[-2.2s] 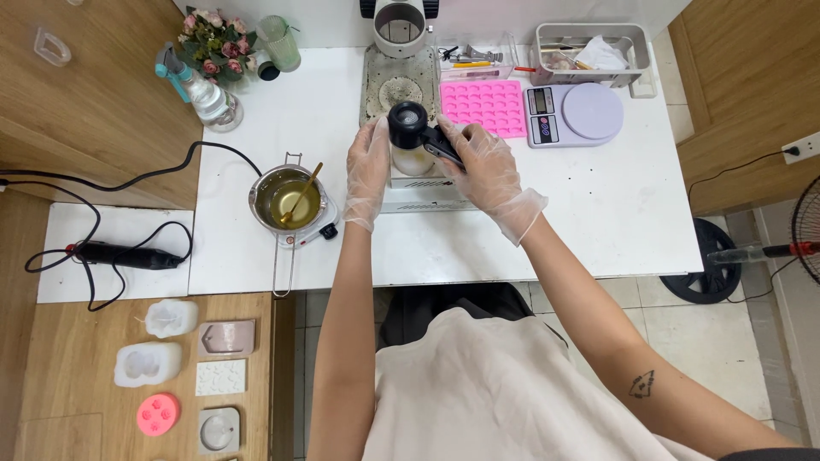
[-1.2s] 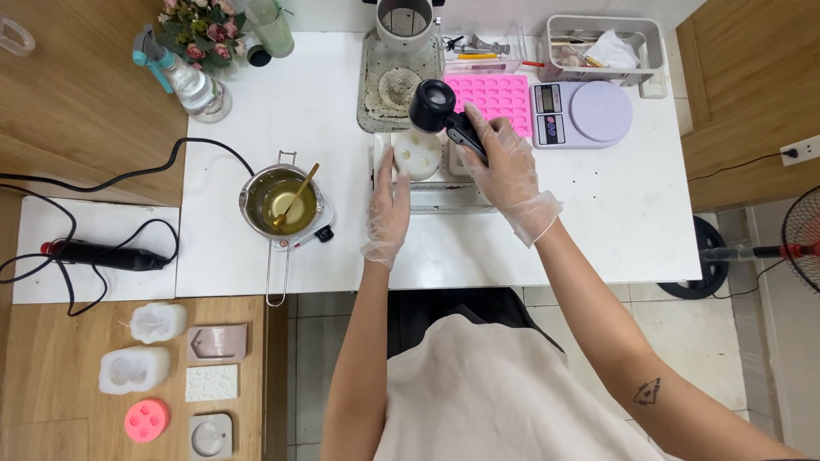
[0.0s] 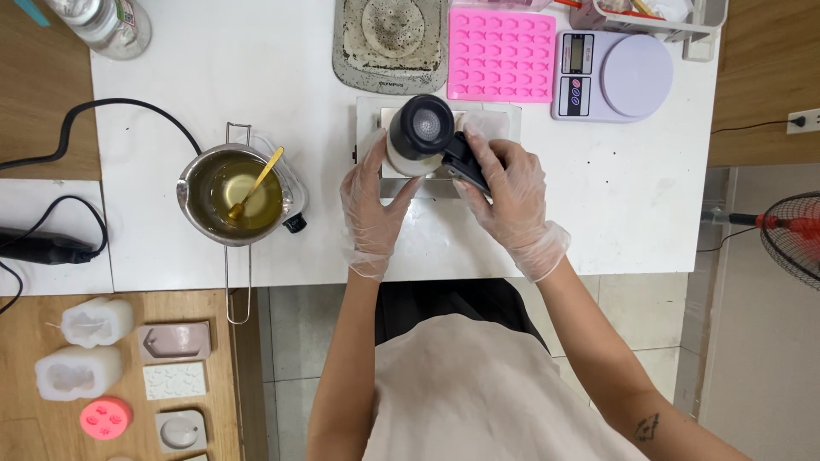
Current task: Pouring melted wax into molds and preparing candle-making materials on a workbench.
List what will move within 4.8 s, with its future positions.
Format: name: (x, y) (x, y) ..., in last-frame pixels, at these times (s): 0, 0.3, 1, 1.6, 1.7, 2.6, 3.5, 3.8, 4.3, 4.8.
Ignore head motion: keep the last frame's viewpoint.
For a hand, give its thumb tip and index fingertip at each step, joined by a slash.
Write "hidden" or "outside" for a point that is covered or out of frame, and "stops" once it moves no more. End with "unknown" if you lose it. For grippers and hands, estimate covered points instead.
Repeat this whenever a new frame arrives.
black handheld magnifier: (445, 141) (459, 170) (454, 143) (492, 162) (493, 174) (484, 262) (623, 91) (616, 77) (639, 66) (639, 66)
round white silicone mold: (410, 151) (410, 151) (410, 151) (410, 151) (410, 151) (410, 151) (410, 151) (410, 151) (410, 151) (412, 122)
left hand: (424, 177)/(385, 134) (421, 178)/(381, 136) (421, 176)/(382, 138) (420, 176)/(386, 139) (418, 178)/(385, 141) (513, 269)/(487, 205) (398, 266)/(386, 239) (417, 261)/(398, 236) (431, 247)/(414, 213) (436, 258)/(419, 225)
right hand: (457, 180)/(470, 129) (467, 208)/(481, 163) (460, 186)/(478, 137) (505, 197)/(496, 181) (502, 209)/(496, 197) (482, 307)/(494, 273) (654, 99)/(610, 117) (647, 86)/(605, 107) (651, 114)/(639, 128) (415, 167)/(427, 55)

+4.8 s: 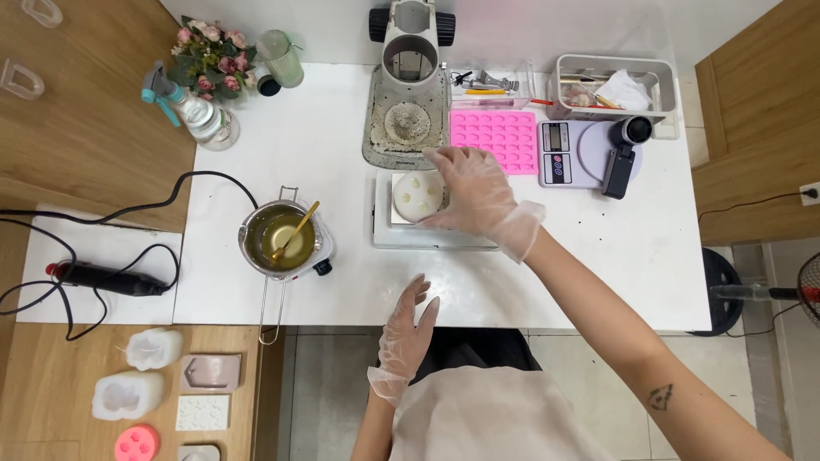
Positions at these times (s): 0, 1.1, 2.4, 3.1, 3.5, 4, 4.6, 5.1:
round white silicone mold: (418, 195) (421, 194) (458, 87) (421, 79) stops
left hand: (438, 305)/(423, 276) (422, 305)/(407, 276) (403, 299)/(387, 277) (400, 289)/(386, 271) (399, 290)/(384, 269) (400, 293)/(385, 273) (403, 291)/(388, 268) (422, 283)/(406, 256)
right hand: (421, 229)/(429, 147) (420, 228)/(423, 171) (454, 119)/(465, 68) (413, 109)/(428, 67) (411, 114)/(431, 50) (420, 104)/(433, 46) (422, 95)/(435, 47) (462, 220)/(471, 131)

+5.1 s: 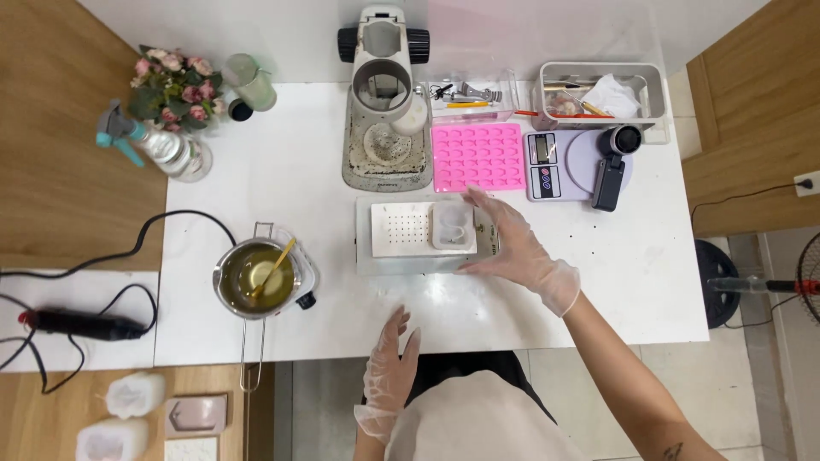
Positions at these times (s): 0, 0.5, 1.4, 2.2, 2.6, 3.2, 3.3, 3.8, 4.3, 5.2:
square translucent silicone mold: (452, 224) (455, 220) (423, 216) stops
steel melting pot with wire handle: (258, 277) (258, 277) (258, 277) (304, 279) (368, 310) (407, 302) (408, 302) (407, 297) (400, 297) (389, 293)
gold spoon: (273, 268) (273, 268) (273, 268) (273, 268) (400, 279) (425, 273) (448, 270) (494, 272) (480, 283) (479, 285)
left hand: (419, 336)/(402, 306) (405, 362)/(384, 334) (253, 332)/(248, 329) (308, 343)/(306, 377) (363, 381)/(358, 418) (397, 374)/(396, 409) (401, 376)/(398, 408) (403, 372)/(399, 406) (399, 367)/(395, 408) (394, 362)/(391, 399)
right hand: (460, 276)/(468, 184) (455, 252)/(464, 170) (418, 242)/(436, 194) (363, 270)/(383, 241) (400, 279)/(426, 251) (463, 295)/(447, 295) (495, 295)/(476, 292) (554, 288)/(526, 285) (544, 315)/(516, 304) (537, 327)/(510, 313)

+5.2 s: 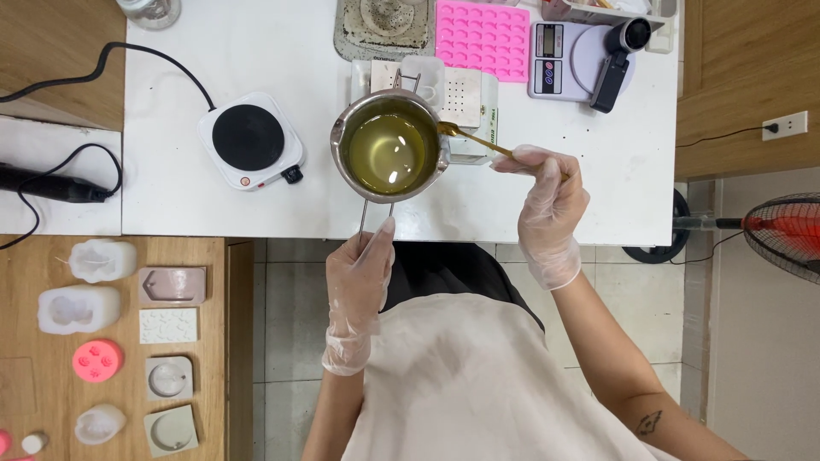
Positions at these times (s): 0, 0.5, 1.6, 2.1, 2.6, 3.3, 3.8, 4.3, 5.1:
steel melting pot with wire handle: (389, 145) (392, 142) (390, 133) (401, 129) (390, 140) (230, 155) (235, 152) stops
gold spoon: (484, 143) (454, 164) (459, 161) (500, 138) (451, 163) (292, 113) (255, 105) (278, 116) (282, 109)
left hand: (392, 225)/(389, 259) (398, 222)/(400, 254) (398, 215)/(401, 246) (403, 215)/(404, 252) (400, 222)/(400, 259) (262, 217)/(276, 251) (262, 209)/(281, 234) (264, 208)/(286, 228) (266, 206)/(287, 229)
right hand: (557, 161)/(524, 158) (513, 178)/(486, 178) (522, 185)/(495, 180) (580, 173)/(550, 158) (513, 200)/(487, 188) (287, 120)/(287, 110) (244, 102)/(239, 95) (277, 119)/(261, 108) (278, 108)/(260, 97)

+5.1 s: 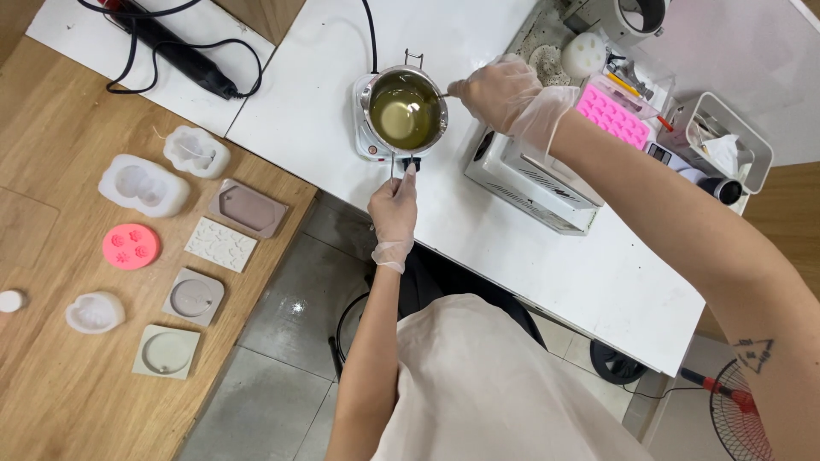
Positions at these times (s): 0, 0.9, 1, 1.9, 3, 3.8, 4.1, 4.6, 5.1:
gold spoon: (438, 96) (468, 118) (475, 116) (468, 123) (463, 140) (442, 125) (463, 124) (467, 140) (455, 129)
right hand: (467, 97)/(454, 80) (495, 138)/(481, 123) (504, 136)/(490, 121) (495, 148)/(483, 131) (474, 174)/(470, 153) (457, 155)/(454, 154) (482, 153)/(473, 139) (481, 169)/(477, 174) (469, 144)/(465, 133)

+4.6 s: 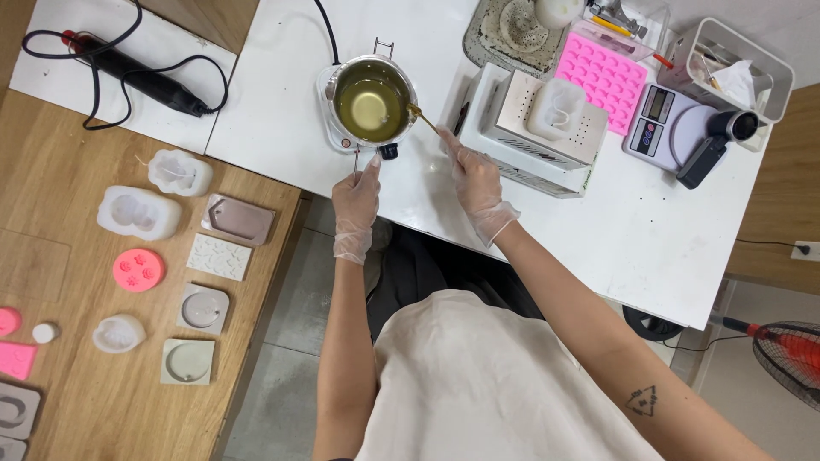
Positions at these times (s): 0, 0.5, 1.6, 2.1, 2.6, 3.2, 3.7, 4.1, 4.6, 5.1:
gold spoon: (429, 124) (418, 114) (436, 113) (431, 119) (435, 119) (433, 126) (431, 122) (426, 123) (420, 118) (425, 94)
right hand: (448, 152)/(445, 158) (435, 128)/(429, 117) (456, 130)/(449, 121) (461, 141)/(448, 129) (465, 143)/(452, 130) (459, 148)/(449, 141) (457, 151)/(446, 135) (456, 146)/(453, 152) (446, 136)/(440, 132) (442, 104)/(428, 92)

